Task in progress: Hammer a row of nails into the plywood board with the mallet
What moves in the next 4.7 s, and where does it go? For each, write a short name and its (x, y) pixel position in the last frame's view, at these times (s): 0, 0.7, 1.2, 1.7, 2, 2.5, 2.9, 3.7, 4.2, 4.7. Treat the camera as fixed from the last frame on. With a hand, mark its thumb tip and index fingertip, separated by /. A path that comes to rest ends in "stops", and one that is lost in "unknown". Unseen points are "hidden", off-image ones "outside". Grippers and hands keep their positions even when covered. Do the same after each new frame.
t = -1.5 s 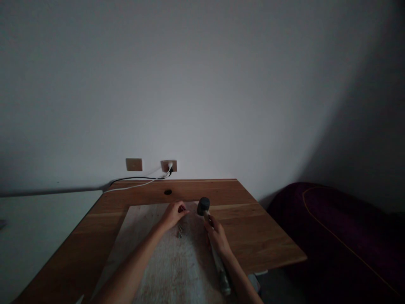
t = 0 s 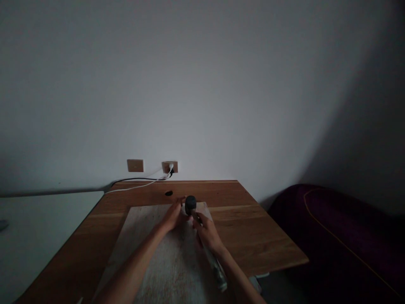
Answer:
rubber mallet: (201, 231) (202, 231) (199, 231) (205, 232) (215, 234) stops
left hand: (189, 217)/(187, 199) (186, 214)/(187, 213) (188, 217)/(188, 206) (192, 219)/(189, 203) (187, 213)/(188, 209) (182, 228)/(186, 232) (181, 212)/(184, 212) (182, 218)/(185, 217) (175, 219)/(183, 218) (179, 219)/(181, 219)
right hand: (190, 218)/(190, 219) (193, 217)/(192, 217) (189, 219)/(189, 223) (196, 217)/(195, 218) (208, 224)/(206, 223) stops

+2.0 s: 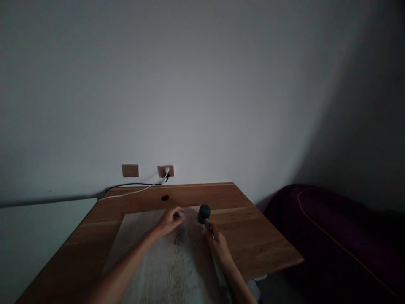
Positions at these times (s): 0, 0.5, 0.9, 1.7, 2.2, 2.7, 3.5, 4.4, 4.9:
left hand: (184, 218)/(184, 214) (179, 234)/(183, 238) (177, 217)/(180, 217) (179, 224)/(182, 222) (172, 224)/(179, 223) (175, 225)/(177, 224) (175, 219)/(177, 220) stops

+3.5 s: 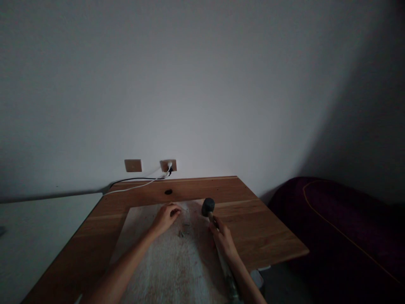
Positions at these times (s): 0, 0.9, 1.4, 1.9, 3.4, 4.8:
rubber mallet: (216, 232) (216, 232) (216, 232) (216, 232) (216, 232) (197, 229)
right hand: (210, 221)/(207, 220) (208, 221)/(207, 220) (209, 221)/(207, 219) (209, 221)/(207, 220) (209, 221)/(207, 219) (186, 214)/(186, 211)

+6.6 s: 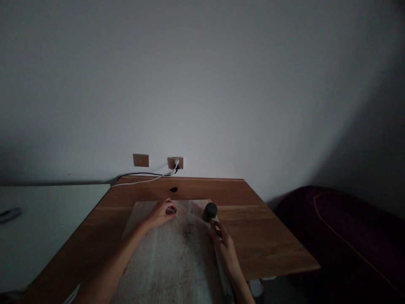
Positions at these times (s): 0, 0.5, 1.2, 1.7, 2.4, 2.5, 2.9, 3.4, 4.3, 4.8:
rubber mallet: (216, 236) (216, 240) (216, 239) (215, 238) (216, 238) (216, 238) (216, 238) (216, 239) (214, 239) (200, 231)
right hand: (211, 227)/(209, 223) (211, 227)/(209, 223) (211, 227)/(209, 223) (211, 227)/(209, 223) (211, 227)/(209, 224) (211, 227)/(209, 224) (211, 228)/(209, 224) (211, 228)/(209, 223) (206, 239)/(206, 231) (192, 231)/(197, 226)

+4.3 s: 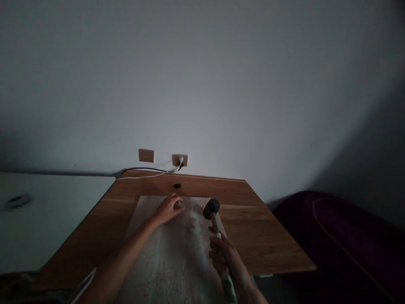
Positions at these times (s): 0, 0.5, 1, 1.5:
rubber mallet: (218, 236) (205, 227) (193, 223) (197, 222)
left hand: (182, 207)/(182, 204) (182, 207)/(181, 206) (183, 214)/(183, 196) (182, 207)/(182, 206)
right hand: (211, 235)/(209, 228) (198, 226)/(201, 222) (187, 222)/(187, 221) (192, 219)/(191, 219)

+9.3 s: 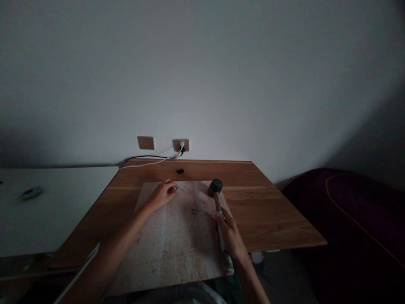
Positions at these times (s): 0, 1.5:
rubber mallet: (220, 215) (189, 207)
right hand: (215, 212)/(214, 212) (181, 206)/(182, 204)

